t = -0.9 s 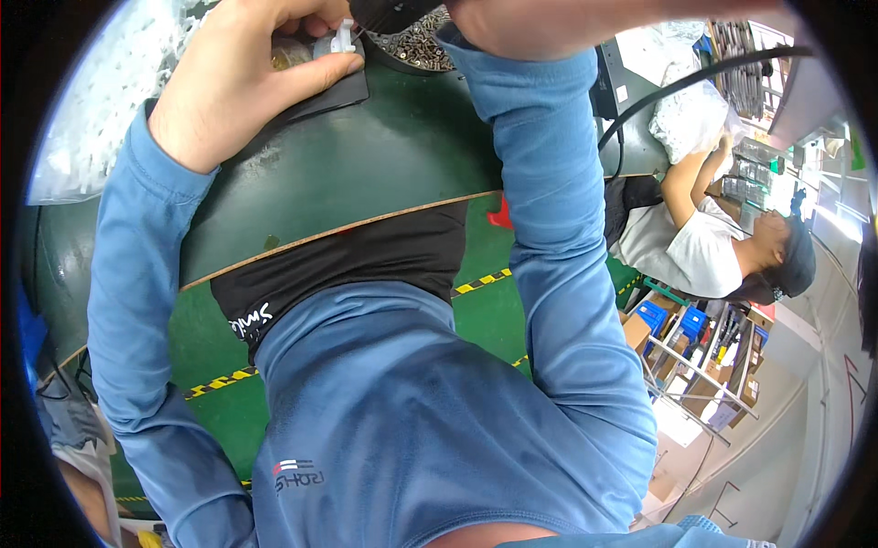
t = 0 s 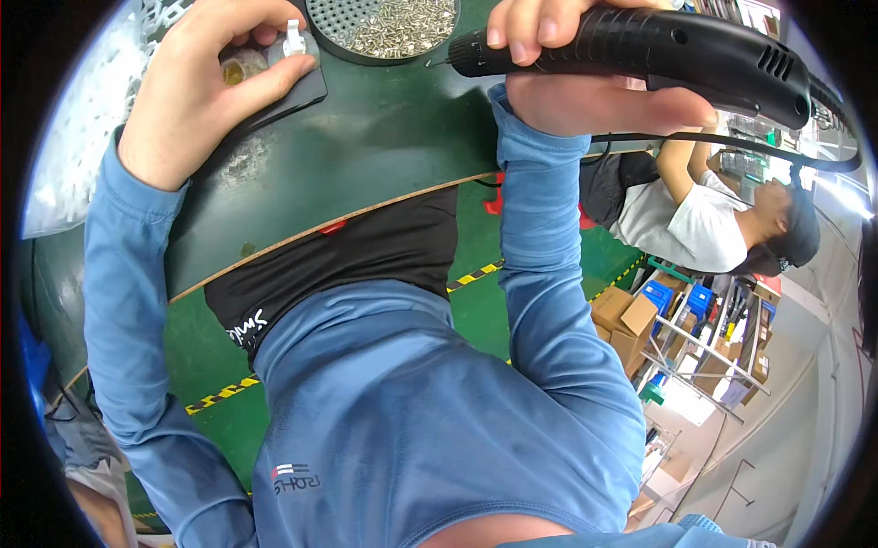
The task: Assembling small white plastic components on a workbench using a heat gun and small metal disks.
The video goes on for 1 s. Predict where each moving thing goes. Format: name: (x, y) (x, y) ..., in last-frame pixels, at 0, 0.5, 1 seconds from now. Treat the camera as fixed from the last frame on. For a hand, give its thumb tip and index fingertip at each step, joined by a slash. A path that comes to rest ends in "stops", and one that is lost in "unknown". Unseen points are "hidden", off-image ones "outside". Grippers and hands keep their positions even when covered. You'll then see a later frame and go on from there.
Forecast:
left hand: (291, 60)/(288, 22) (295, 46)/outside (290, 23)/(266, 6)

